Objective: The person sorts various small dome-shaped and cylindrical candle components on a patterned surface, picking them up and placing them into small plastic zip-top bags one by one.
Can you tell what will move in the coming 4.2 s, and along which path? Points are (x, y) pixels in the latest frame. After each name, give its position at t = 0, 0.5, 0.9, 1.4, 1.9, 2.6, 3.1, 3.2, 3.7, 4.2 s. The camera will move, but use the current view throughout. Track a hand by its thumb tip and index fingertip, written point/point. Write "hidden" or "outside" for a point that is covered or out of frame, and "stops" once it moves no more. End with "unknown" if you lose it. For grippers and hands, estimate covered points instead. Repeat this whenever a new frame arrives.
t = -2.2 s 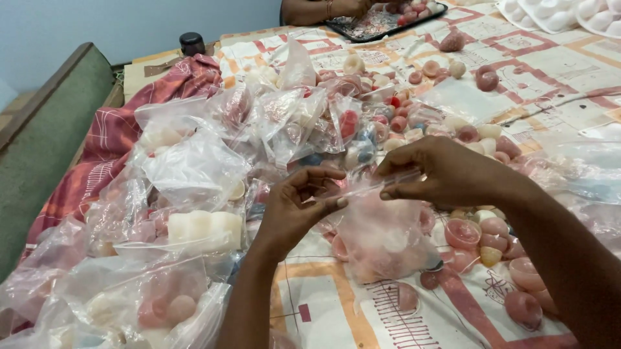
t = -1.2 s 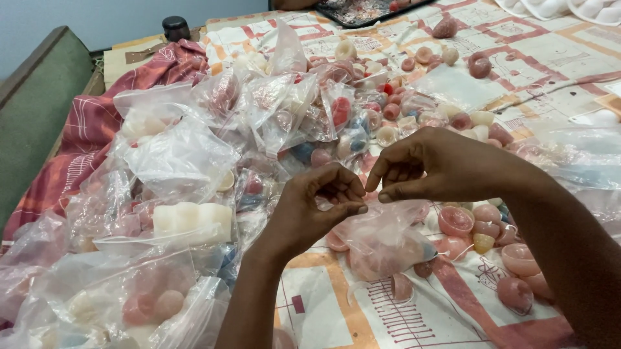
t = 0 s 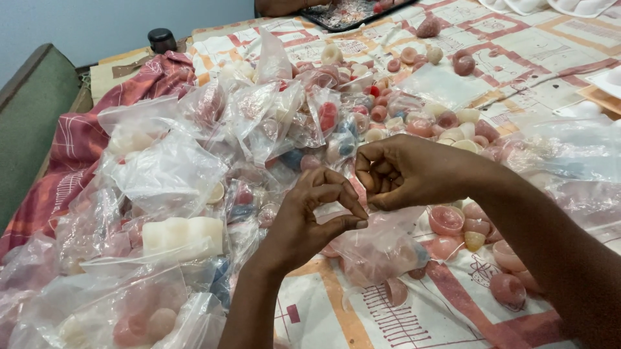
zip bag of pink and white candle pieces: (376, 246) (379, 247) (378, 249) (389, 234) (382, 253) (359, 168) (311, 158) (321, 166) (324, 178) (325, 181)
left hand: (364, 227)/(360, 215) (360, 221)/(357, 206) (363, 224)/(358, 212) (377, 233)/(373, 216) (382, 231)/(378, 213) (333, 198)/(335, 193) (261, 162)/(283, 154) (262, 162)/(277, 159) (270, 166)/(282, 172) (277, 166)/(301, 174)
right hand: (372, 208)/(374, 192) (369, 207)/(366, 204) (368, 206)/(374, 210) (377, 174)/(381, 177) (387, 224)/(387, 221) (402, 141)/(375, 113) (368, 193)/(380, 187) (363, 206)/(375, 199) (380, 163)/(387, 143) (360, 155)/(361, 153)

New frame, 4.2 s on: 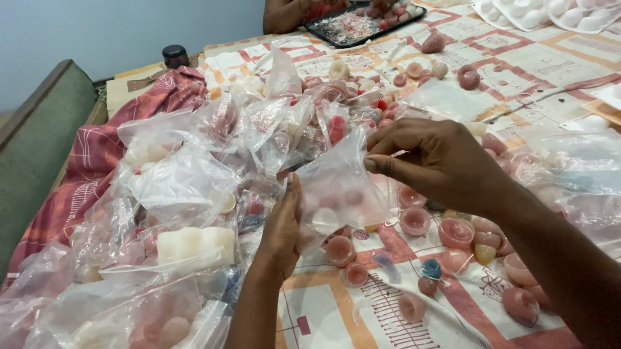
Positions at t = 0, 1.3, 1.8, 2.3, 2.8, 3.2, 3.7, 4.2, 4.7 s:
zip bag of pink and white candle pieces: (338, 192) (337, 176) (360, 229) outside (273, 348) (295, 343) outside (275, 329) (338, 256)
left hand: (289, 177)/(311, 184) (319, 189)/(321, 196) (336, 214)/(329, 182) (203, 269)/(225, 274) (299, 241)/(309, 232) (311, 253)/(313, 247) (212, 280)/(227, 260) (256, 317)/(249, 297) (304, 221)/(303, 219)
right hand: (374, 167)/(374, 164) (394, 194)/(383, 152) (382, 181)/(376, 176) outside/(280, 324) outside outside/(276, 342) outside/(268, 344) (330, 291)/(311, 279) (384, 218)/(374, 221)

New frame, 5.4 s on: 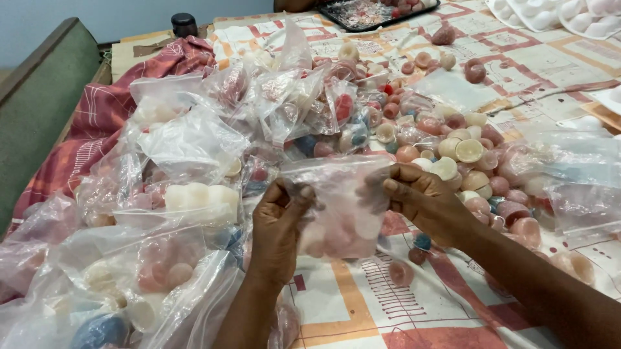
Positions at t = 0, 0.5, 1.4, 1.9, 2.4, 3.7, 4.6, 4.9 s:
zip bag of pink and white candle pieces: (338, 208) (291, 201) (311, 213) (293, 211) (299, 211) (314, 223) (356, 229) (356, 222)
pink wax cup: hidden (333, 233) hidden hidden (388, 206) (388, 206) hidden hidden
small pink wax cup: hidden (348, 245) hidden hidden hidden (415, 208) hidden hidden
pale pink wax dome: (401, 273) (401, 273) (401, 273) (401, 273) (385, 271) hidden hidden hidden
left hand: (310, 195)/(308, 194) (272, 187)/(273, 183) (285, 193)/(290, 181) (261, 193)/(262, 182) (270, 190)/(270, 178) (283, 196)/(287, 187) (318, 205)/(317, 199) (317, 205)/(315, 200)
right hand: (387, 188)/(371, 187) (336, 258)/(326, 217) (402, 213)/(407, 212) (342, 234)/(335, 206) (397, 284)/(374, 266) (377, 289)/(365, 270) (394, 195)/(385, 193) (396, 184)/(389, 184)

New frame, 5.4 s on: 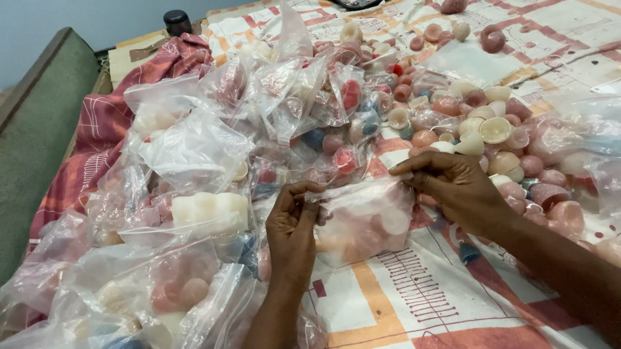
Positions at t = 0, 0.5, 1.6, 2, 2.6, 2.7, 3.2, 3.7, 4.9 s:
zip bag of pink and white candle pieces: (363, 221) (362, 223) (358, 240) (352, 250) (347, 249) (347, 249) (360, 247) (367, 251) (439, 177)
zip bag of pink candle cups: (307, 332) (307, 332) (307, 332) (307, 332) (307, 332) (307, 332) (307, 332) (307, 332) (294, 273)
left hand: (317, 199)/(320, 189) (307, 198)/(317, 197) (329, 207)/(326, 204) (344, 217)/(332, 197) (335, 211)/(332, 196) (338, 212)/(335, 198) (345, 218)/(341, 204) (349, 216)/(344, 197) (293, 237)/(288, 215)
right hand: (411, 178)/(398, 173) (417, 183)/(401, 184) (402, 197)/(390, 189) (393, 208)/(381, 197) (382, 209)/(371, 196) (383, 210)/(373, 195) (381, 216)/(374, 205) (379, 224)/(368, 209) (405, 171)/(404, 164)

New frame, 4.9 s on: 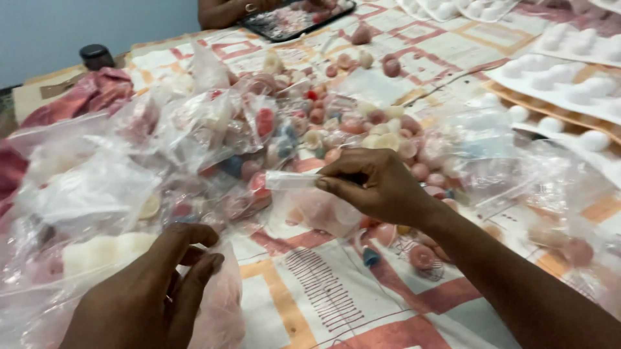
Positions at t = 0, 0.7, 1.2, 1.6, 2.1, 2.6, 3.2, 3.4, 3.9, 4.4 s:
zip bag of pink and white candle pieces: (310, 202) (460, 256) (423, 246) (405, 274) stops
zip bag of pink candle cups: (215, 305) (276, 300) (272, 303) (272, 297) (269, 262) (258, 256) (255, 268) (250, 267) (252, 269) (272, 254)
left hand: (211, 267)/(206, 243) (273, 247)/(263, 231) (273, 255)/(266, 232) (254, 290)/(267, 241) (239, 240)/(235, 228) (209, 241)/(223, 240) (239, 255)/(240, 248) (231, 256)/(236, 251) (245, 262)/(242, 254) (243, 251)/(235, 228)
right hand: (324, 188)/(323, 181) (472, 286)/(478, 282) (437, 247)/(444, 243) (405, 274)/(399, 238) (296, 221)/(289, 217) (313, 209)/(298, 211) (288, 246)/(271, 223) (286, 246)/(265, 236) (282, 272)/(271, 251) (297, 231)/(293, 220)

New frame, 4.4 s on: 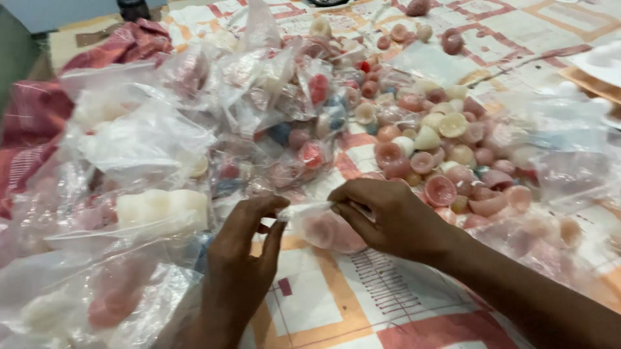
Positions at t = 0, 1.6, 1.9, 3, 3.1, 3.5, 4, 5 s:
zip bag of pink candle cups: (325, 227) hidden (519, 244) stops
zip bag of dark pink candle pieces: (165, 305) (192, 304) (261, 309) (312, 224) (312, 229) (326, 231) (327, 239) (323, 240)
left hand: (284, 224)/(281, 199) (176, 305)/(151, 279) (268, 282)/(270, 269) (268, 216)/(278, 209) (265, 215)/(278, 209) (271, 216)/(276, 218) (274, 224)/(285, 216) (285, 232)/(289, 227)

